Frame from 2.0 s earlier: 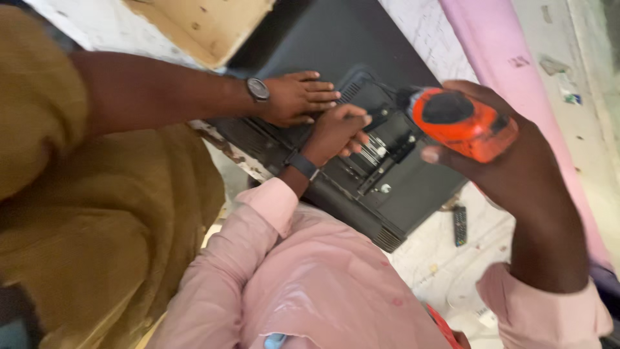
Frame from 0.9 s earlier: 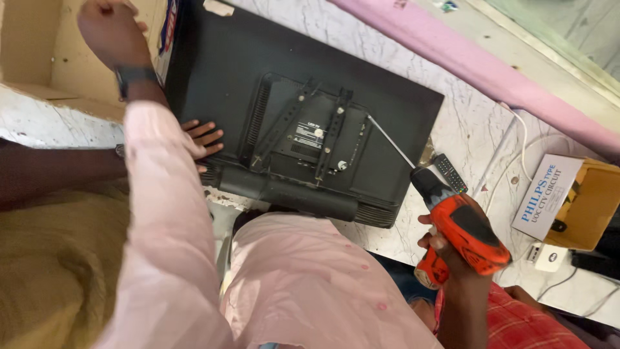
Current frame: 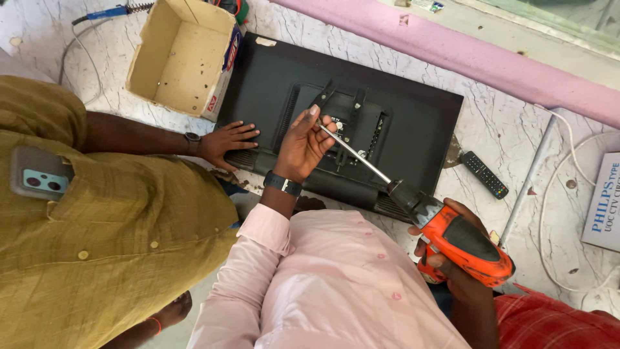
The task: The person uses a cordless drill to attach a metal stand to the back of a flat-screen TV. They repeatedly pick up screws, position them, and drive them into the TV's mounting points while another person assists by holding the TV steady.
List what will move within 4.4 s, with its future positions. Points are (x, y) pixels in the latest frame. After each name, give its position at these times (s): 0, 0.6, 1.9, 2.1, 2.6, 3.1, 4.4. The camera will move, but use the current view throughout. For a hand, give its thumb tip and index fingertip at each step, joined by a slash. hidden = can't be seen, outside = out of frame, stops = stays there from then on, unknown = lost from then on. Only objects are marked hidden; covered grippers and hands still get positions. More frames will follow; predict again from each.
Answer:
orange cordless drill: (459, 240) (457, 244) (414, 219) (408, 210) (387, 175) (394, 179) (411, 186)
small screw: (319, 123) (321, 123) (315, 155) (304, 152) (299, 143) (287, 141) (308, 142)
left hand: (310, 108)/(316, 118) (314, 113)/(321, 118) (307, 154)/(322, 149) (314, 160)/(335, 159) (295, 161)/(300, 170) (291, 146)/(312, 151) (301, 159)/(323, 170)
right hand: (431, 257)/(450, 202) (429, 256)/(446, 205) (390, 236)/(397, 198) (384, 228)/(394, 186) (366, 193)/(378, 157) (373, 198)/(381, 163) (389, 205)/(400, 166)

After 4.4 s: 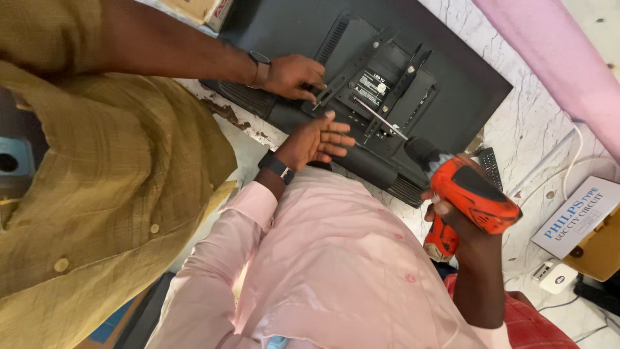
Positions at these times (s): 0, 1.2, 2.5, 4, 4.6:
orange cordless drill: (468, 191) (468, 192) (443, 156) (349, 74) (348, 56)
black metal mounting bracket: (354, 70) (363, 65) (375, 36) stops
small screw: (355, 98) (368, 97) hidden hidden hidden
left hand: (330, 111)/(347, 128) (338, 116)/(336, 99) (285, 103)/(278, 93) (286, 89)/(282, 89) (283, 81)/(278, 81)
right hand: (437, 206)/(456, 161) (433, 204)/(462, 156) (415, 181)/(429, 123) (329, 115)/(335, 53) (328, 98)/(335, 40)

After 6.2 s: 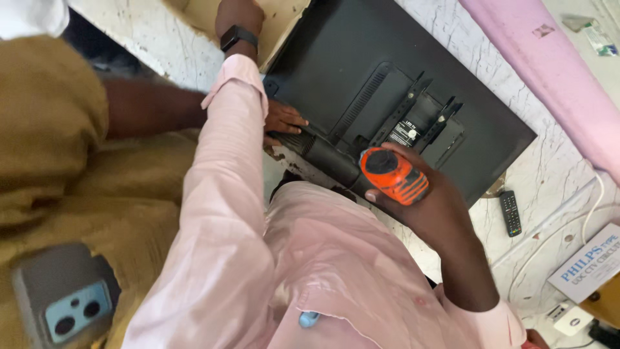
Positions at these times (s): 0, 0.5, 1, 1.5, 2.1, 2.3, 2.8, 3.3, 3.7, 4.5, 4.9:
orange cordless drill: (392, 174) (392, 187) (395, 225) (458, 303) (447, 298) (447, 286) (451, 279) (469, 289) (491, 311) (502, 337) outside
small screw: hidden hidden hidden hidden hidden hidden hidden hidden (477, 127) (534, 183) (519, 171)
left hand: (270, 1)/outside (270, 6)/(264, 2) (273, 5)/(271, 2) outside (240, 5)/(232, 12) (271, 18)/(260, 30) (273, 32)/(266, 38) (362, 18)/(372, 21) (466, 124)/(476, 126) (528, 180)/(533, 181) (513, 168)/(524, 170)
right hand: (368, 197)/(389, 147) (366, 204)/(390, 156) (371, 241)/(402, 188) (424, 292)/(450, 267) (421, 290)/(449, 267) (421, 281)/(451, 257) (419, 275)/(457, 249) (435, 287)/(485, 248) (466, 312)/(504, 270) (493, 335)/(516, 293) outside/(528, 323)

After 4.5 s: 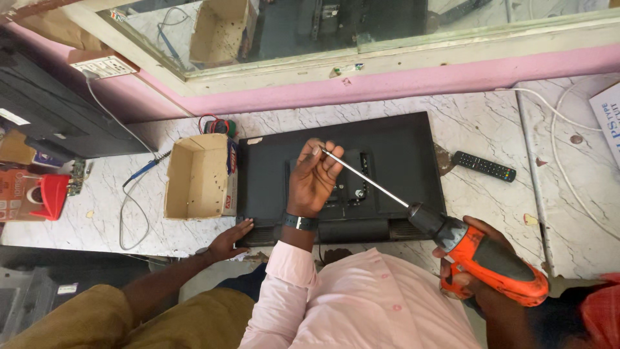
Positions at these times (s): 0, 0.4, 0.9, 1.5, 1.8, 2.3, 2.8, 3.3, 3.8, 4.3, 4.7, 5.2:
orange cordless drill: (487, 262) (485, 242) (451, 195) (413, 163) (409, 162) (393, 148) (375, 131) (370, 134) (381, 134) (432, 140) (440, 148) (427, 180)
small screw: (322, 148) (322, 149) (355, 163) (349, 155) (351, 156) (342, 155) (333, 152) hidden hidden hidden hidden hidden
left hand: (316, 150)/(320, 148) (317, 151)/(324, 147) (363, 216)/(368, 224) (368, 224)/(367, 236) (369, 225)/(369, 237) (367, 224)/(366, 235) (367, 223)/(366, 235) (367, 222)/(365, 232) (314, 196)/(319, 206) (203, 184)/(203, 189) (225, 203)/(214, 204) (207, 178)/(213, 177)
right hand: (465, 264)/(466, 217) (477, 257)/(456, 226) (428, 212)/(433, 189) (396, 182)/(398, 161) (392, 182)/(395, 157) (378, 170)/(380, 145) (363, 156)/(363, 132) (361, 159)/(360, 136) (375, 160)/(370, 142) (433, 179)/(441, 168) (446, 187)/(460, 174) (423, 210)/(434, 186)

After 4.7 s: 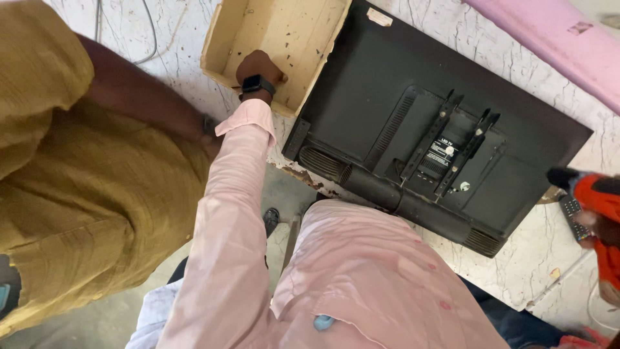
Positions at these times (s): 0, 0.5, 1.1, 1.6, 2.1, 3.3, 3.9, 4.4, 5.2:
orange cordless drill: (599, 199) (612, 266) (588, 345) outside outside (533, 332) (528, 286) (462, 215) (451, 208)
small screw: hidden hidden (421, 159) (436, 228) (423, 204) (395, 175) (365, 201) hidden hidden
left hand: (286, 77)/(268, 68) (308, 48)/(312, 48) (404, 145)/(418, 147) (426, 221)/(439, 220) (411, 198)/(422, 201) (382, 174)/(395, 166) (366, 183)/(389, 183) (334, 155)/(337, 166) (336, 161)/(340, 173)
right hand: (567, 240)/(585, 231) (588, 297)/(599, 266) outside/(565, 296) outside/(583, 327) outside/(553, 319) (532, 335)/(533, 272) (500, 300)/(501, 248) (439, 235)/(438, 197) (431, 233)/(436, 185)

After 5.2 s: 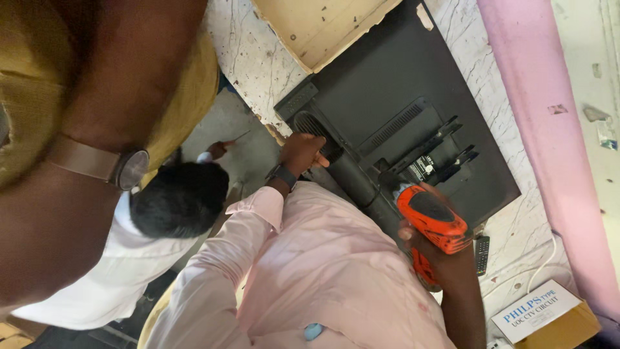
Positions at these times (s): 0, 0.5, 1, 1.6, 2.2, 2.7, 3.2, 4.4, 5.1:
orange cordless drill: (430, 217) (429, 214) (397, 210) (401, 198) (403, 197) (400, 204) (424, 224) outside outside
small screw: hidden hidden hidden hidden hidden hidden hidden (400, 202) (386, 202)
left hand: (323, 137)/(321, 152) (323, 138)/(321, 153) (323, 139)/(319, 155) (323, 140)/(316, 155) outside (351, 0)/(344, 1) (332, 64)/(332, 72) (389, 198)/(399, 196) (380, 198)/(394, 191)
right hand: (404, 234)/(422, 193) (399, 230)/(419, 190) (369, 231)/(396, 176) (370, 220)/(397, 170) (370, 216)/(398, 167) (370, 219)/(396, 168) (389, 241)/(423, 192) outside/(459, 309) outside/(436, 325)

